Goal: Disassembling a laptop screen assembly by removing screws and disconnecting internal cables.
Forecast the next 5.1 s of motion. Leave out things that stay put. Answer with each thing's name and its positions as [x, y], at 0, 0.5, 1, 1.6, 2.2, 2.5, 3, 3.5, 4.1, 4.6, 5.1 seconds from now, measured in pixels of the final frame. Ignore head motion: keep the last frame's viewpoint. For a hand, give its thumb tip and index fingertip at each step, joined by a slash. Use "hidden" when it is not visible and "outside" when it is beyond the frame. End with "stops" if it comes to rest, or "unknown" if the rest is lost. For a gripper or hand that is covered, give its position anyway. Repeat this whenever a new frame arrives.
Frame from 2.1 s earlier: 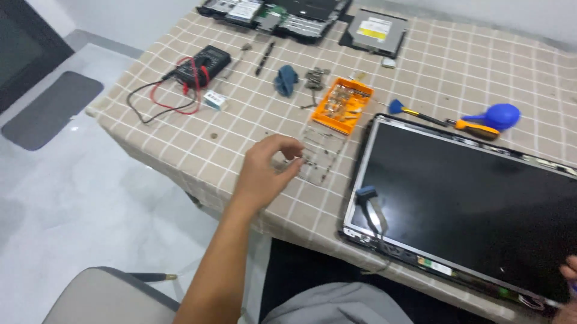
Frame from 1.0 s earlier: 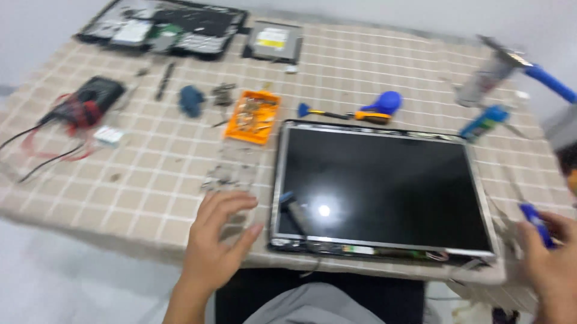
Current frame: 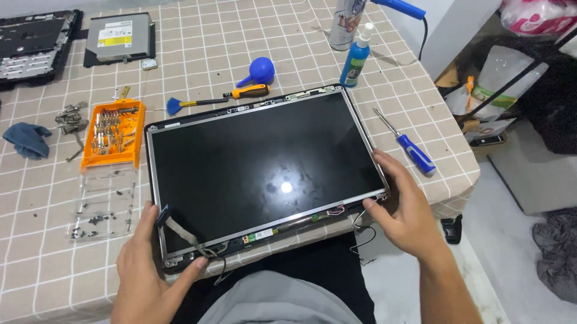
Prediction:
blue-handled screwdriver: [407, 145] [407, 145] [407, 145] [407, 145] [407, 145] [407, 145] [407, 145] [403, 150] [400, 181] [390, 175] [380, 182]
left hand: [203, 264]/[152, 207] [199, 261]/[151, 211] [196, 260]/[138, 209] [198, 258]/[146, 209] [190, 254]/[150, 201] [193, 254]/[154, 199] [165, 228]/[134, 168] [234, 148]/[222, 114] [254, 138]/[233, 109] [221, 137]/[192, 120] [225, 133]/[201, 118]
right hand: [369, 197]/[376, 156] [355, 210]/[362, 163] [352, 202]/[358, 166] [357, 197]/[363, 163] [351, 200]/[357, 167] [382, 186]/[379, 159] [416, 175]/[419, 158] [412, 165]/[416, 151] [419, 202]/[398, 192] [402, 196]/[386, 199] [395, 204]/[378, 191]

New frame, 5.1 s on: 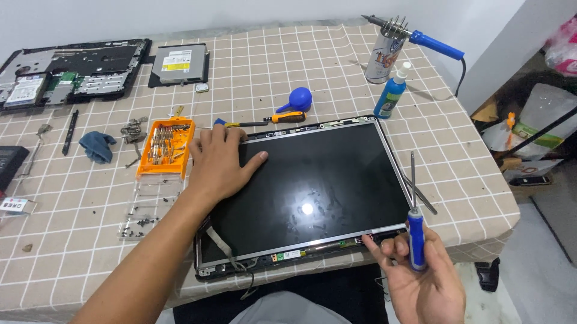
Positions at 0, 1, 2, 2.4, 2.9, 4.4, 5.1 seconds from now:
blue-handled screwdriver: [416, 216] [417, 219] [440, 222] [484, 198] [451, 186] [410, 175] [478, 185]
silver-framed LCD panel: [298, 189] [303, 183] [311, 167] [323, 164] [316, 160] [301, 162] [299, 169]
narrow green inverter board: [309, 250] [309, 250] [308, 244] [311, 241] [311, 241] [305, 234] [310, 230]
left hand: [267, 154]/[247, 139] [255, 120]/[240, 135] [248, 101]/[228, 121] [245, 94]/[224, 114] [240, 84]/[221, 104] [253, 108]/[244, 120] [253, 115]/[242, 126]
right hand: [430, 240]/[412, 225] [429, 241]/[413, 234] [440, 242]/[424, 225] [480, 217]/[470, 204] [438, 203]/[438, 200] [400, 190]/[412, 183] [458, 195]/[464, 191]

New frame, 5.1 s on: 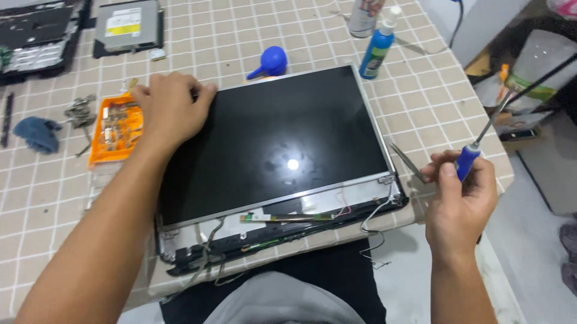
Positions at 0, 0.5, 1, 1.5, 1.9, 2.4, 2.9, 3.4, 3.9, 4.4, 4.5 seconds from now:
blue-handled screwdriver: [472, 151] [460, 149] [448, 151] stops
thin white and black antenna wires: [371, 231] [371, 231] [371, 231] [371, 222] [376, 217] [377, 213] [378, 216] [393, 212] [381, 223] [388, 219] [387, 218]
left hand: [215, 85]/[204, 99] [317, 124]/[308, 112] [371, 237]/[363, 215] [375, 221]/[367, 209] [379, 207]/[374, 214] [383, 212]/[378, 209] [380, 208]/[377, 206] [407, 182]/[403, 158] [385, 181]/[394, 163] [385, 165]/[413, 145] [384, 166]/[410, 149]
right hand: [449, 164]/[456, 159] [461, 160]/[466, 143] [434, 183]/[436, 169] [389, 212]/[382, 197] [384, 216]/[380, 206] [390, 210]/[386, 200] [392, 205]/[394, 207] [414, 191]/[410, 199] [388, 212]/[393, 207] [406, 200]/[405, 204] [406, 202]/[404, 203]

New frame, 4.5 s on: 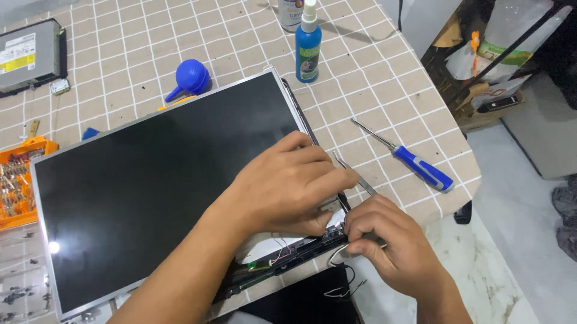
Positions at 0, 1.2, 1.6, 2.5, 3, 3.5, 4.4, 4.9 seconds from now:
silver-framed LCD panel: [180, 189] [181, 174] [176, 182] [39, 264] [104, 227] [93, 230] [135, 214] [147, 202]
left hand: [323, 199]/[346, 180] [321, 209]/[316, 190] [317, 208]/[326, 184] outside [14, 303]/outside [9, 299]/outside [38, 202]/[8, 171] [43, 171]/[30, 149]
right hand: [348, 246]/[351, 241] [341, 240]/[325, 232] [337, 236]/[325, 231] [318, 230]/[318, 222] [276, 185]/[283, 145] [260, 176]/[268, 152] [267, 183]/[276, 152] [211, 269]/[207, 231]

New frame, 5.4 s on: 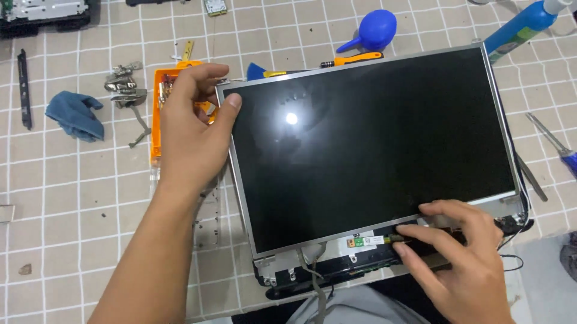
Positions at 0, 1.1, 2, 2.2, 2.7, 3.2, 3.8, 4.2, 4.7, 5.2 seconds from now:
silver-framed LCD panel: [365, 148] [370, 141] [375, 137] [375, 137] [376, 138] [369, 142] [378, 138] [381, 125] [363, 88] [339, 96]
narrow green inverter board: [393, 239] [393, 228] [386, 237] [386, 237] [386, 236] [389, 228] [389, 228] [382, 217] [360, 177] [348, 177]
left hand: [235, 102]/[228, 74] [243, 116]/[210, 42] [238, 120]/[211, 46] [238, 121]/[210, 46] [239, 120]/[209, 44] [239, 118]/[213, 46] [227, 103]/[214, 56] [196, 91]/[183, 48] [163, 81]/[155, 44] [157, 70]/[164, 37]
right hand: [401, 250]/[405, 229] [398, 241]/[403, 218] [397, 248]/[398, 227] [395, 248]/[398, 228] [395, 246]/[397, 226] [490, 210]/[523, 160] [487, 197]/[515, 161] [512, 191]/[569, 159] [520, 140]/outside [516, 127]/[513, 86]

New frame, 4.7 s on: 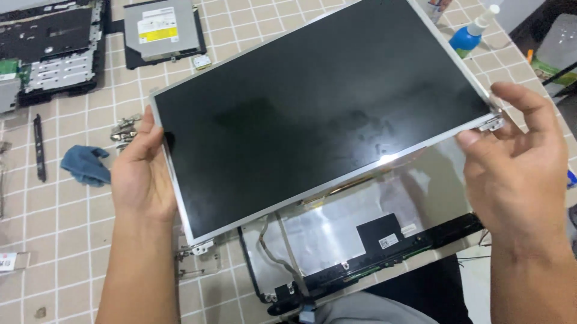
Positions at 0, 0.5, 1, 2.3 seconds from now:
silver-framed LCD panel: [317, 115] [302, 124] [292, 146] [320, 105]
narrow green inverter board: [338, 190] [328, 191] [322, 213] [354, 177]
right hand: [457, 141]/[493, 94] [454, 131]/[449, 99] [433, 164]/[424, 126] [414, 123]/[406, 92]

